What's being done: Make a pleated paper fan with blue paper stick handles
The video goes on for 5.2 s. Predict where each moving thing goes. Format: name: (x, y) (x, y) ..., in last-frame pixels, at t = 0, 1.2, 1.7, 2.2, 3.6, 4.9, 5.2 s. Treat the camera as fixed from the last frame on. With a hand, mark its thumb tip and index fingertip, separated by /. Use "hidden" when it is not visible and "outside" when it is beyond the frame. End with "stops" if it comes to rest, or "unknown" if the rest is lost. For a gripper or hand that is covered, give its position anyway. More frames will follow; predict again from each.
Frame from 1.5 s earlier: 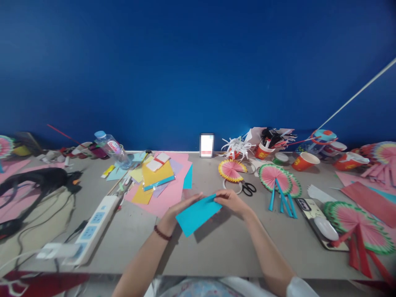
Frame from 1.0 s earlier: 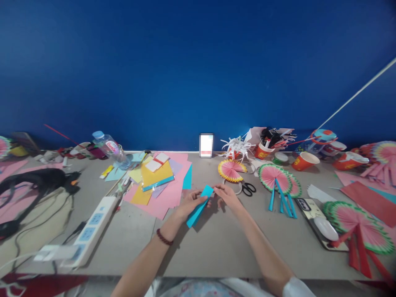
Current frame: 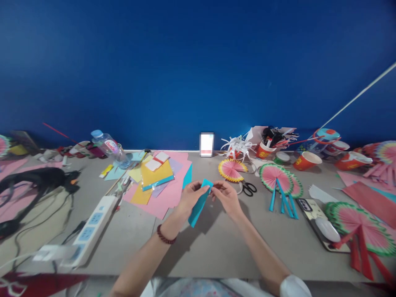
blue paper sheet: (200, 204) (204, 195) (205, 196) (204, 190) (205, 185) (209, 182) (210, 182)
left hand: (210, 186)/(209, 187) (214, 176)/(214, 177) (216, 177)/(214, 178) (215, 173)/(213, 175) (212, 171)/(211, 174) (216, 178)/(214, 182) (216, 179)/(213, 183)
right hand: (213, 188)/(213, 185) (218, 176)/(216, 171) (218, 175)/(216, 173) (216, 172)/(216, 173) (217, 169)/(219, 172) (220, 166)/(221, 170) (220, 167)/(221, 170)

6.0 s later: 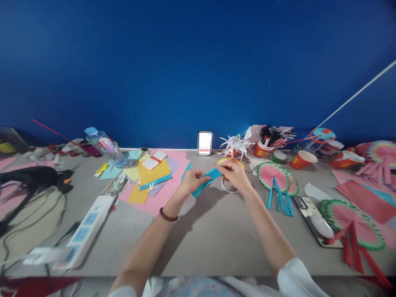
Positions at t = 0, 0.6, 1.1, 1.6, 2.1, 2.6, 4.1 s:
blue paper sheet: (207, 182) (209, 186) (208, 185) (209, 184) (212, 175) (212, 177) (215, 170)
left hand: (214, 177)/(210, 181) (216, 181)/(212, 185) (215, 182)/(212, 186) (213, 176)/(213, 182) (207, 176)/(209, 172) (207, 178)/(207, 174) (209, 170)/(209, 175)
right hand: (217, 167)/(216, 167) (211, 178)/(211, 179) (213, 173)/(213, 179) (211, 176)/(211, 177) (216, 169)/(216, 171) (216, 170)/(215, 172) (211, 171)/(210, 174)

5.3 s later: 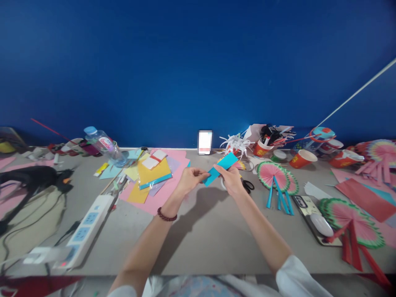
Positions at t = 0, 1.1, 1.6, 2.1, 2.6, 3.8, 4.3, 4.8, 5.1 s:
blue paper sheet: (220, 168) (221, 168) (216, 173) (212, 168) (214, 167) (213, 172) (213, 168) stops
left hand: (211, 174)/(209, 176) (209, 172)/(210, 175) (205, 175)/(205, 179) (200, 166)/(198, 169) (204, 168)/(202, 162) (197, 172)/(200, 169) (198, 168)/(199, 165) (196, 168)/(199, 165) (194, 171)/(198, 167)
right hand: (215, 165)/(217, 170) (211, 171)/(212, 171) (223, 162)/(223, 163) (226, 160)/(226, 161) (227, 159)/(227, 160) (233, 171)/(227, 168) (230, 167)/(223, 161) (228, 169)/(224, 167) (232, 168)/(228, 165)

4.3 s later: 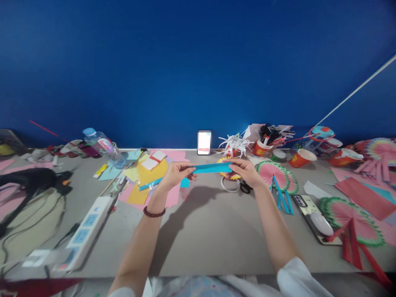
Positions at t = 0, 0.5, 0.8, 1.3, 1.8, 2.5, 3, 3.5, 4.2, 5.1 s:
blue paper sheet: (212, 168) (212, 168) (212, 169) (214, 171) (214, 171) (203, 194) (203, 186) stops
left hand: (197, 169)/(198, 165) (195, 169)/(198, 165) (194, 171)/(197, 168) (195, 171)/(196, 172) (193, 173)/(194, 174) (216, 186)/(218, 184) (215, 180)/(214, 178) (214, 178)/(212, 175) stops
right hand: (229, 167)/(223, 161) (227, 169)/(224, 167) (232, 169)/(227, 165) (236, 172)/(235, 172) (236, 171)/(234, 173) (225, 184)/(222, 188) (220, 172)/(218, 169) (216, 173)/(215, 175) (214, 173)/(214, 174) (212, 174)/(213, 175)

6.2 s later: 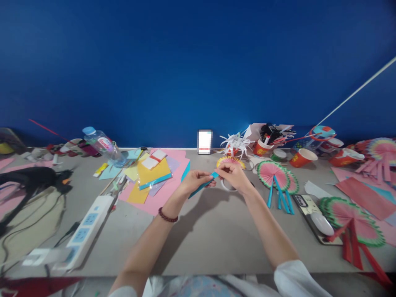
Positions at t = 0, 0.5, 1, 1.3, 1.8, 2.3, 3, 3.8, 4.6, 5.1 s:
blue paper sheet: (204, 185) (206, 185) (206, 185) (206, 185) (209, 181) (209, 181) (216, 175) (214, 173) (220, 165) (219, 166)
left hand: (216, 177)/(216, 178) (215, 178)/(215, 184) (216, 177)/(215, 183) (217, 177)/(217, 183) (215, 179)/(214, 186) (217, 179)/(213, 185) (216, 178)/(215, 182) (215, 177)/(213, 181) (216, 176)/(214, 165) (208, 170)/(211, 164)

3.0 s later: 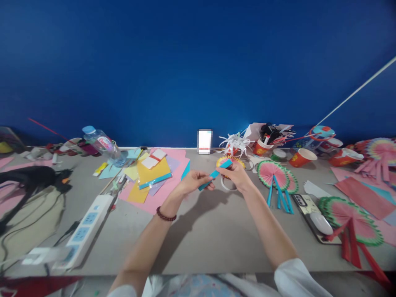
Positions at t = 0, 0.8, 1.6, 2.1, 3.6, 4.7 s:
blue paper sheet: (215, 174) (214, 173) (220, 165) (219, 166) (220, 168) (223, 170)
left hand: (215, 178)/(215, 181) (215, 176)/(213, 180) (216, 176)/(214, 164) (208, 169)/(210, 164) (207, 165)/(207, 170) (208, 166)/(210, 172)
right hand: (216, 169)/(220, 173) (215, 169)/(214, 171) (217, 163)/(219, 168) (213, 167)/(213, 169) stops

